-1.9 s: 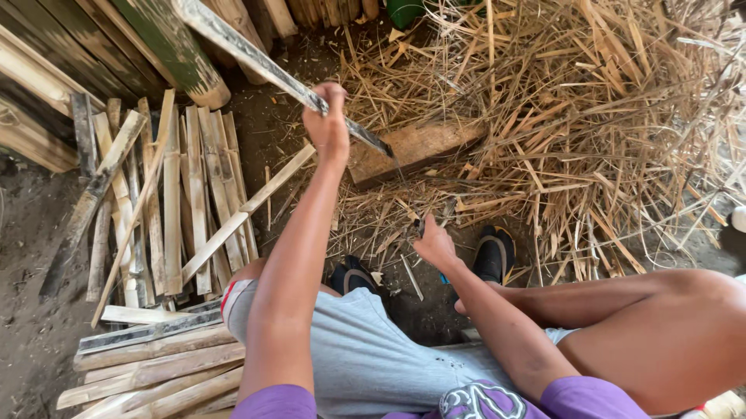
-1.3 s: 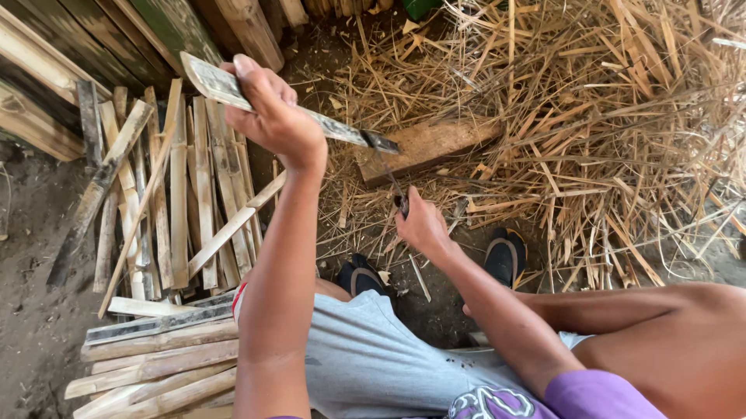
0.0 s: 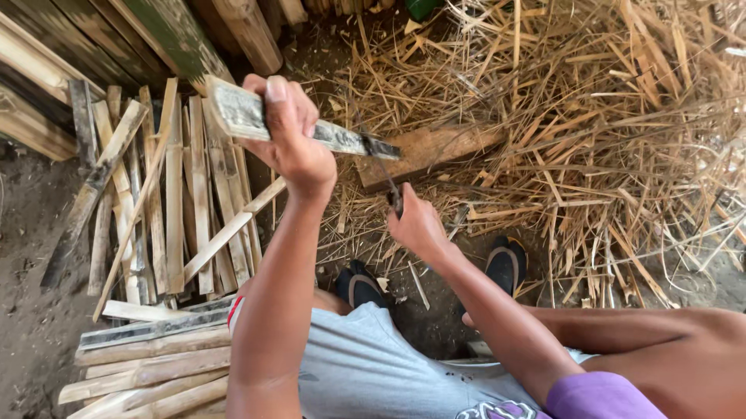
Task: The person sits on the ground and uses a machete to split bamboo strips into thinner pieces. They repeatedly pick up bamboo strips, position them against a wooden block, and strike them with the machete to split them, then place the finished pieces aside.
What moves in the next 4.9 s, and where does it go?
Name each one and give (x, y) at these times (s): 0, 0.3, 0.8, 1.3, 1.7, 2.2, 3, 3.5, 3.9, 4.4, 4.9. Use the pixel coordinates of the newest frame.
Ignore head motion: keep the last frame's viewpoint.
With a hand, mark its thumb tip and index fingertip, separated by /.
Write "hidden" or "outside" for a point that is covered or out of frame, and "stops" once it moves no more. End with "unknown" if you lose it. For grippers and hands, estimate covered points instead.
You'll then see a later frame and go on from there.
machete: (382, 170) (360, 165) (395, 177) (415, 183) (406, 181) (422, 181) (406, 184) (421, 185) (390, 168) (402, 175) (393, 158)
bamboo strip with dark mottled inner face: (315, 132) (318, 132) (309, 126) (306, 125) (322, 129) (319, 134) (291, 116) (293, 117) (320, 89) (314, 88) (317, 75)
left hand: (281, 86)/(269, 74) (268, 89)/(271, 108) (257, 77)/(271, 99) (245, 73)/(273, 71) (294, 92)/(313, 110) (277, 71)/(298, 106) (251, 64)/(268, 97) (255, 56)/(265, 73) (338, 79)/(299, 51) (320, 55)/(276, 20) (337, 49)/(315, 41)
right hand: (391, 210)/(402, 197) (395, 213)/(402, 201) (404, 211)/(416, 189) (419, 221)/(430, 210) (416, 229)/(424, 218) (427, 222)/(439, 207) (417, 224)/(429, 206) (431, 232)/(444, 215) (411, 231)/(418, 227) (419, 219)/(427, 214) (415, 213)/(424, 207)

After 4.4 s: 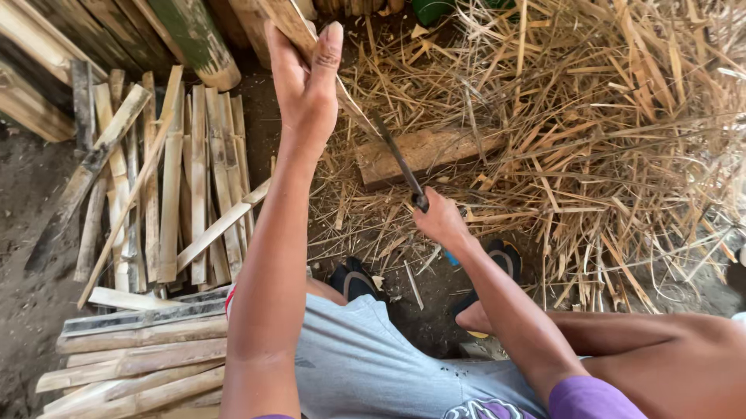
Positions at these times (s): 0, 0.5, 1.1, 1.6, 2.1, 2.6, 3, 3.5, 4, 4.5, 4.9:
machete: (403, 169) (395, 151) (393, 162) (403, 180) (268, 201) (199, 306) (206, 240) (270, 189) (389, 152) (413, 152) (434, 128)
bamboo strip with dark mottled inner face: (326, 72) (331, 59) (324, 75) (314, 73) (189, 190) (166, 361) (151, 352) stops
pale bamboo strip with whitish inner face: (240, 209) (240, 209) (240, 209) (240, 209) (240, 209) (240, 209) (240, 209) (272, 176) (307, 114) (376, 105) (365, 116)
left hand: (336, 38)/(294, 1) (355, 32)/(331, 24) (331, 21)/(302, 9) (348, 69)/(329, 71) (135, 155)/(126, 161) (183, 343)/(144, 373) (203, 249)/(208, 250) (252, 201)/(257, 199) (317, 108)/(327, 115) (355, 8)/(340, 1) (327, 42)/(340, 38)
right hand: (418, 214)/(426, 209) (414, 207)/(423, 201) (406, 217)/(412, 208) (411, 223)/(420, 216) (301, 247)/(306, 237) (247, 318)/(243, 302) (239, 269)/(245, 262) (304, 218)/(310, 204) (404, 207)/(417, 198) (420, 207)/(433, 202) (432, 200)/(442, 193)

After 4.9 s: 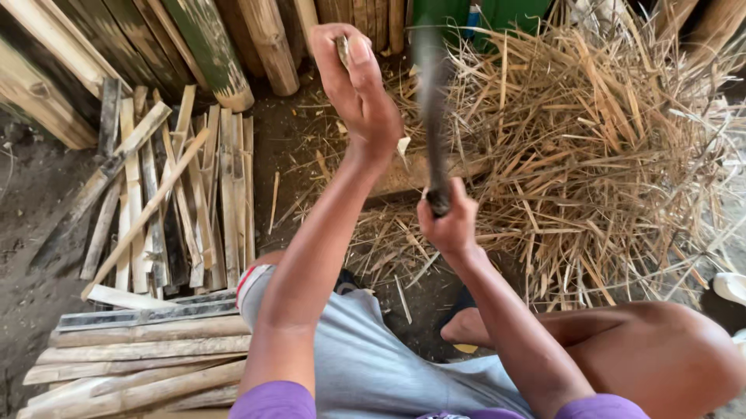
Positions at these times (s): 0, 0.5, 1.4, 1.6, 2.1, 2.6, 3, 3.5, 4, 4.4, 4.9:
machete: (434, 134) (388, 129) (378, 129) (390, 136) (369, 128) (400, 161) (421, 178) (393, 118) (401, 133) (400, 145) (425, 172)
pale bamboo strip with whitish inner face: (375, 102) (358, 97) (358, 92) (344, 90) (341, 92) (332, 88) (354, 95) (391, 96) (378, 101) (364, 97) (357, 94)
left hand: (348, 42)/(358, 42) (328, 62)/(326, 55) (322, 60)/(318, 59) (308, 48)/(302, 48) (302, 50)/(297, 51) (275, 37)/(281, 33) (295, 54)/(310, 48) (337, 69)/(353, 74) (319, 72)/(334, 78) (306, 68)/(323, 71) (285, 60)/(302, 63)
right hand: (429, 199)/(439, 193) (409, 205)/(421, 197) (402, 190)/(413, 185) (402, 192)/(414, 183) (398, 186)/(410, 175) (416, 211)/(428, 199) (425, 213)/(436, 209) (406, 187)/(417, 180) (404, 185)/(415, 177) (402, 183)/(412, 173) (419, 203)/(432, 186)

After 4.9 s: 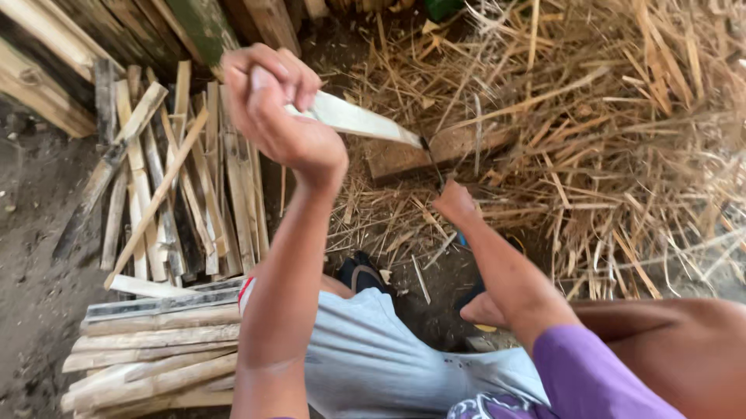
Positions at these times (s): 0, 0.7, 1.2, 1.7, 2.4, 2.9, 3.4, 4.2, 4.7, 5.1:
machete: (434, 166) (388, 126) (383, 130) (403, 132) (388, 138) (433, 177) (400, 135) (435, 166) (488, 151) (589, 162)
pale bamboo strip with whitish inner face: (350, 119) (358, 116) (348, 120) (348, 111) (321, 109) (337, 106) (349, 105) (364, 82) (520, 63) (660, 119)
left hand: (261, 81)/(282, 82) (310, 61)/(347, 97) (302, 64)/(337, 102) (289, 57)/(326, 88) (221, 52)/(264, 86) (229, 30)/(274, 69) (255, 46)/(296, 75) outside/(300, 44) outside/(507, 22) outside/(697, 74)
right hand: (429, 201)/(442, 181) (424, 206)/(435, 197) (416, 219)/(430, 208) (423, 206)/(434, 196) (422, 202)/(430, 191) (439, 217)/(451, 205) (410, 207)/(421, 200) (433, 210)/(447, 191) (482, 200)/(494, 199) (580, 219)/(596, 215)

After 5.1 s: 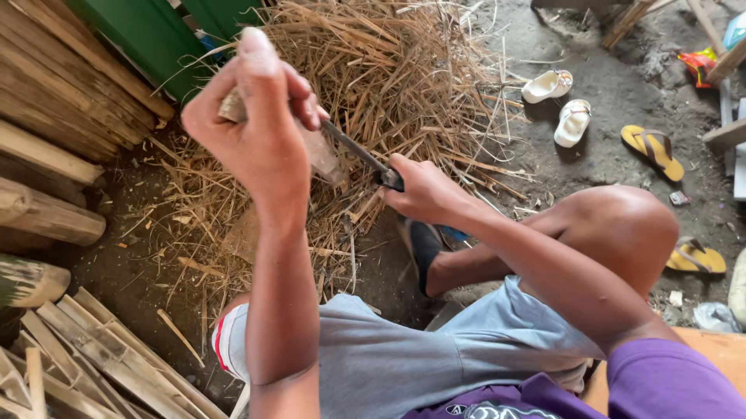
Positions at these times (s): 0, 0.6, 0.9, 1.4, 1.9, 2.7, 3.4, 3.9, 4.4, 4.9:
machete: (359, 151) (390, 171) (385, 172) (360, 177) (287, 171) (236, 222) (278, 226) (310, 225) (227, 219) (241, 221)
pale bamboo strip with whitish inner face: (303, 142) (375, 143) (375, 143) (341, 152) (219, 163) (128, 238) (100, 251) (112, 255) (113, 212) (74, 222)
left hand: (249, 46)/(302, 97) (359, 49)/(381, 107) (355, 50)/(379, 106) (297, 65)/(339, 126) (149, 91)/(205, 150) (36, 200)/(55, 208) outside outside (42, 209)/(37, 195) outside
right hand: (386, 194)/(397, 181) (398, 206)/(414, 197) (395, 209)/(408, 198) (378, 217)/(392, 207) (314, 225)/(330, 213) (300, 260)/(306, 245) (316, 253)/(318, 238) (337, 254)/(340, 244) (303, 269)/(309, 251) (297, 265)/(302, 250)

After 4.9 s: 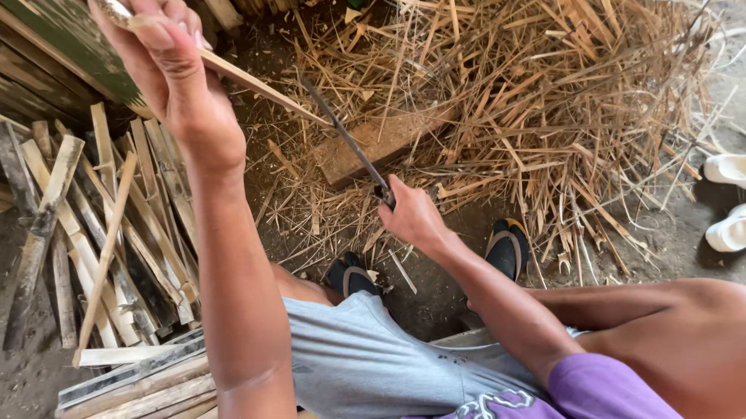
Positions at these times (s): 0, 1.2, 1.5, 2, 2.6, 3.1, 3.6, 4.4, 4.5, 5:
machete: (353, 145) (348, 141) (342, 142) (366, 170) (362, 153) (365, 149) (402, 175) (407, 187) (405, 186) (328, 165)
pale bamboo strip with whitish inner face: (237, 74) (277, 93) (269, 93) (245, 94) (245, 87) (240, 89) (285, 77) (312, 96) (296, 91) (248, 134)
left hand: (163, 31)/outside (226, 40)/outside (207, 39)/(167, 5) (184, 39)/(143, 2) (177, 29)/(166, 8) (155, 35)/(134, 8) (251, 85)/(278, 109) (315, 67)/(320, 85) (317, 75)/(320, 89) (169, 96)/(210, 106)
right hand: (382, 212)/(392, 201) (372, 216)/(381, 207) (369, 212)/(378, 200) (385, 222)/(395, 208) (383, 214)/(393, 200) (389, 211)/(398, 196) (420, 213)/(425, 209) (419, 231)/(427, 218) (417, 230)/(425, 219) (361, 219)/(373, 210)

